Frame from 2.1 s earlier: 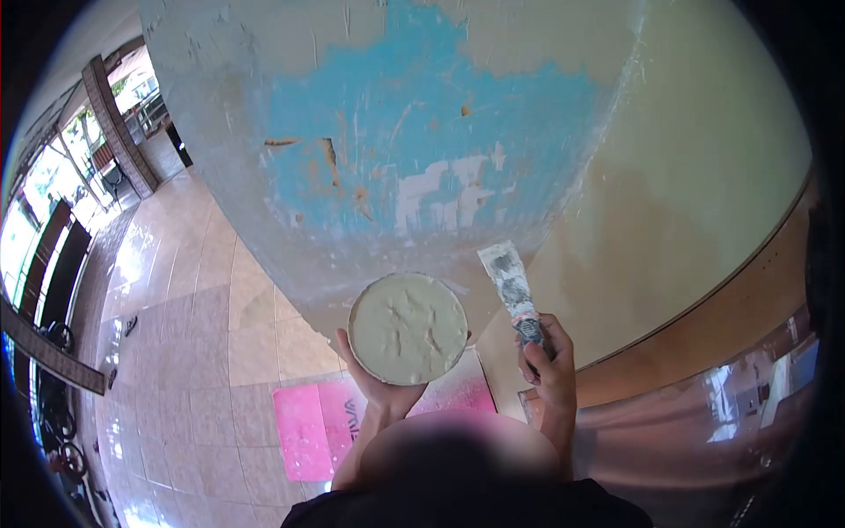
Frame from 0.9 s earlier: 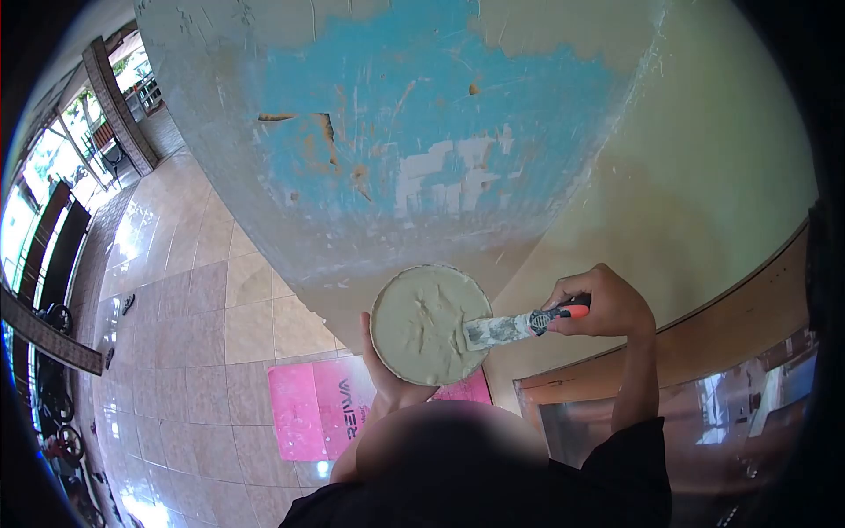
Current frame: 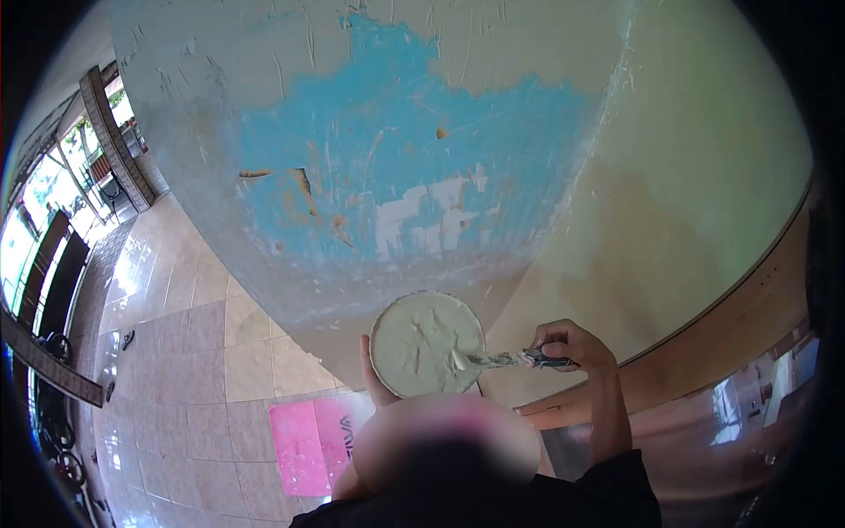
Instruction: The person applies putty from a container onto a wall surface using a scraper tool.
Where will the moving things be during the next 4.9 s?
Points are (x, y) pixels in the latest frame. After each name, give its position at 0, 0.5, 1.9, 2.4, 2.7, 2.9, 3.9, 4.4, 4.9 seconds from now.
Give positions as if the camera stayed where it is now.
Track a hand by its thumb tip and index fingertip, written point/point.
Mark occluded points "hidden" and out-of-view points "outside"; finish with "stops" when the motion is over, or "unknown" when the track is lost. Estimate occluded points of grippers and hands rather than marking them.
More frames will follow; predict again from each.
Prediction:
round container of putty: (426, 346) (426, 342) (368, 342) (372, 340) (348, 335) (341, 343) stops
putty scraper with black and orange handle: (519, 359) (503, 328) (481, 358) (459, 324) (462, 258) (455, 210) (405, 95) (403, 137) (447, 118)
left hand: (361, 339)/(414, 315) (359, 342)/(410, 315) (306, 340)/(354, 315) (308, 337)/(359, 311) (286, 341)/(336, 309) (280, 344)/(329, 312) (278, 340)/(324, 311) stops
right hand: (541, 358)/(536, 355) (532, 341)/(521, 351) (491, 366)/(495, 349) (469, 357)/(474, 338) (458, 291)/(462, 278) (456, 240)/(449, 222) (399, 134)/(419, 119) (397, 172)/(415, 157) (430, 156)/(452, 138)

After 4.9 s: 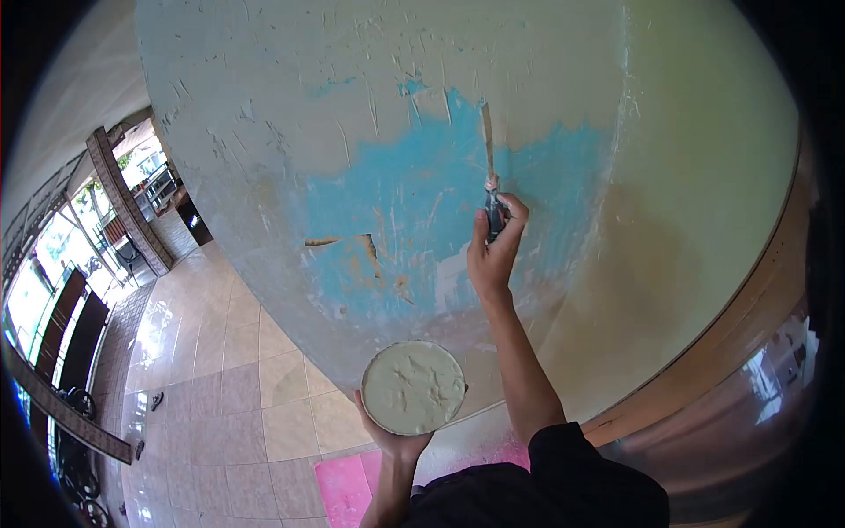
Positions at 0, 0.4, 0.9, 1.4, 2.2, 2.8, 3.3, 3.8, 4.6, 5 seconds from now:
putty scraper with black and orange handle: (491, 178) (474, 165) (473, 212) (487, 163) (485, 164) (485, 167) (464, 165) (460, 158) (460, 196) (450, 216)
right hand: (480, 213)/(497, 196) (464, 205)/(479, 182) (466, 242)/(478, 218) (482, 204)/(500, 177) (478, 210)/(498, 179) (482, 209)/(497, 180) (464, 209)/(478, 174) (459, 204)/(475, 170) (452, 231)/(471, 197) (451, 248)/(464, 216)

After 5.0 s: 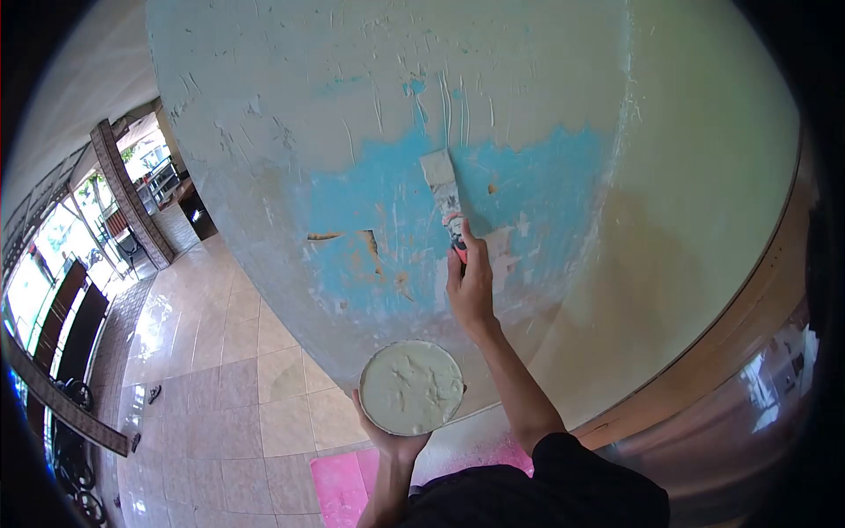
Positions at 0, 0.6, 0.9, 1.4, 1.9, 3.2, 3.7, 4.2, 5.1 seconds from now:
round container of putty: (411, 388) (413, 387) (414, 386) (415, 387) (417, 386) (415, 387) (414, 389) (410, 389) (447, 391)
putty scraper with black and orange handle: (450, 214) (458, 196) (459, 194) (471, 170) (494, 173) (483, 203) (465, 224) (454, 242) (517, 389)
right hand: (450, 246)/(465, 214) (450, 234)/(469, 200) (454, 227)/(472, 195) (468, 211)/(485, 181) (490, 209)/(504, 183) (475, 235)/(487, 209) (460, 250)/(476, 222) (454, 271)/(467, 242) (542, 390)/(544, 375)

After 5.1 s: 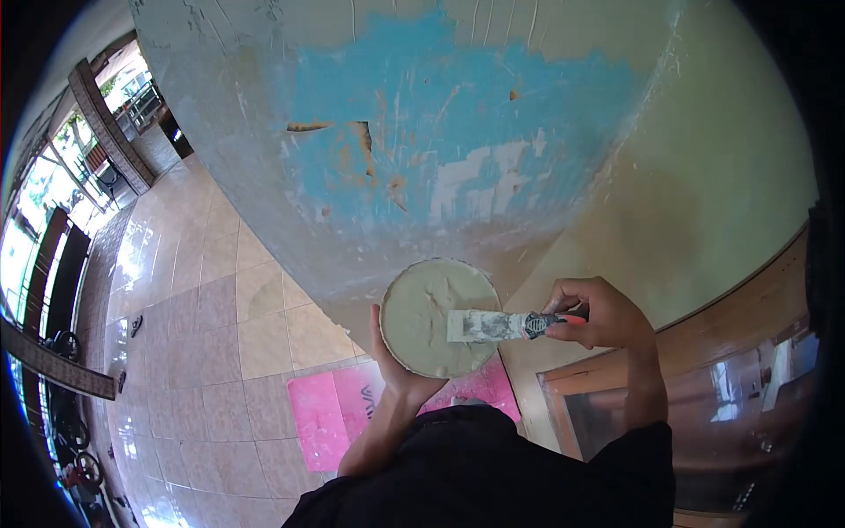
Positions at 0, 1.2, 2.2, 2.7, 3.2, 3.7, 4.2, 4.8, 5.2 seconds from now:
round container of putty: (440, 318) (438, 316) (399, 316) (359, 323) (349, 328) (340, 333) stops
putty scraper with black and orange handle: (520, 325) (518, 327) (501, 120) (390, 104) (360, 113) (357, 112) (359, 138) (358, 116) (381, 109)
left hand: (369, 310)/(426, 285) (372, 307)/(426, 284) (332, 320)/(381, 287) (295, 333)/(341, 297) unknown
right hand: (549, 330)/(550, 313) (540, 318)/(528, 336) (492, 157)/(504, 132) (387, 152)/(407, 118) (355, 159)/(376, 131) (352, 153)/(375, 127) (362, 179)/(376, 150) (358, 165)/(376, 129) (374, 157)/(397, 126)

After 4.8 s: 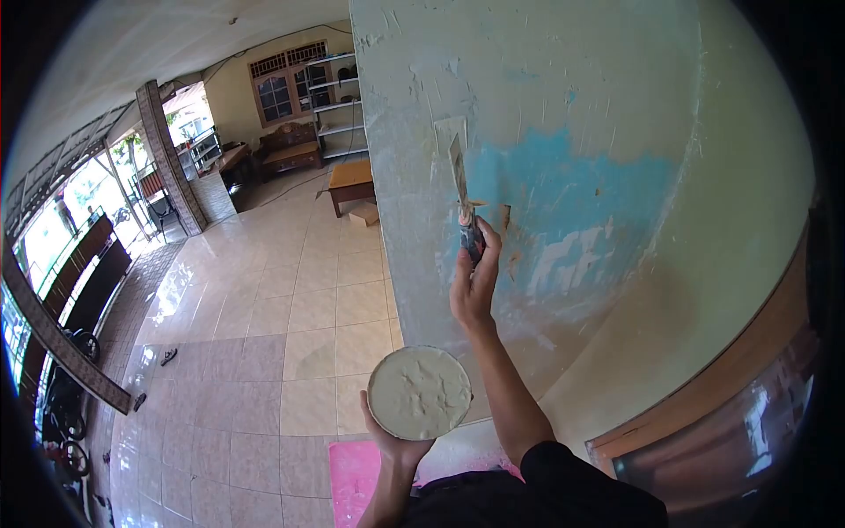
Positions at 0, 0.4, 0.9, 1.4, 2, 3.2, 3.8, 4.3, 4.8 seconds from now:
putty scraper with black and orange handle: (465, 207) (480, 203) (469, 212) (478, 192) (479, 198) (478, 194) (472, 236) (455, 200) (467, 178)
right hand: (461, 249)/(479, 220) (470, 243)/(493, 219) (461, 255)/(478, 228) (467, 233)/(492, 205) (467, 239)/(488, 210) (473, 236)/(488, 210) (464, 270)/(481, 243) (453, 242)/(467, 212) (460, 226)/(478, 196)

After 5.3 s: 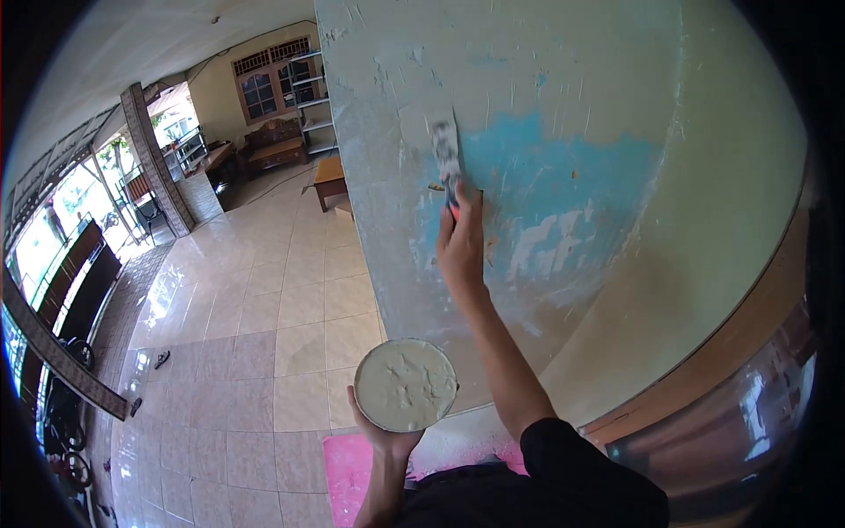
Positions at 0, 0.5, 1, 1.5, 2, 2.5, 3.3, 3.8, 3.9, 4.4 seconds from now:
round container of putty: (405, 385) (408, 386) (411, 386) (437, 375) (500, 365) (499, 376) (486, 377) (477, 377) (476, 376) (476, 365)
putty scraper with black and orange handle: (450, 172) (463, 174) (488, 289) (499, 392) (573, 397) (588, 340) (527, 352) (526, 353) (532, 350) (536, 359)
left hand: (349, 388)/(390, 361) (351, 388)/(394, 359) (351, 386)/(395, 359) (375, 378)/(421, 346) (445, 368)/(481, 341) (441, 377)/(483, 351) unknown
right hand: (445, 216)/(460, 189) (457, 218)/(474, 191) (492, 323)/(491, 304) (518, 413)/(525, 389) (588, 416)/(588, 395) (606, 360)/(603, 350) (545, 351)/(551, 341) (546, 352)/(550, 350) (549, 352)/(552, 352) (556, 354)/(543, 384)

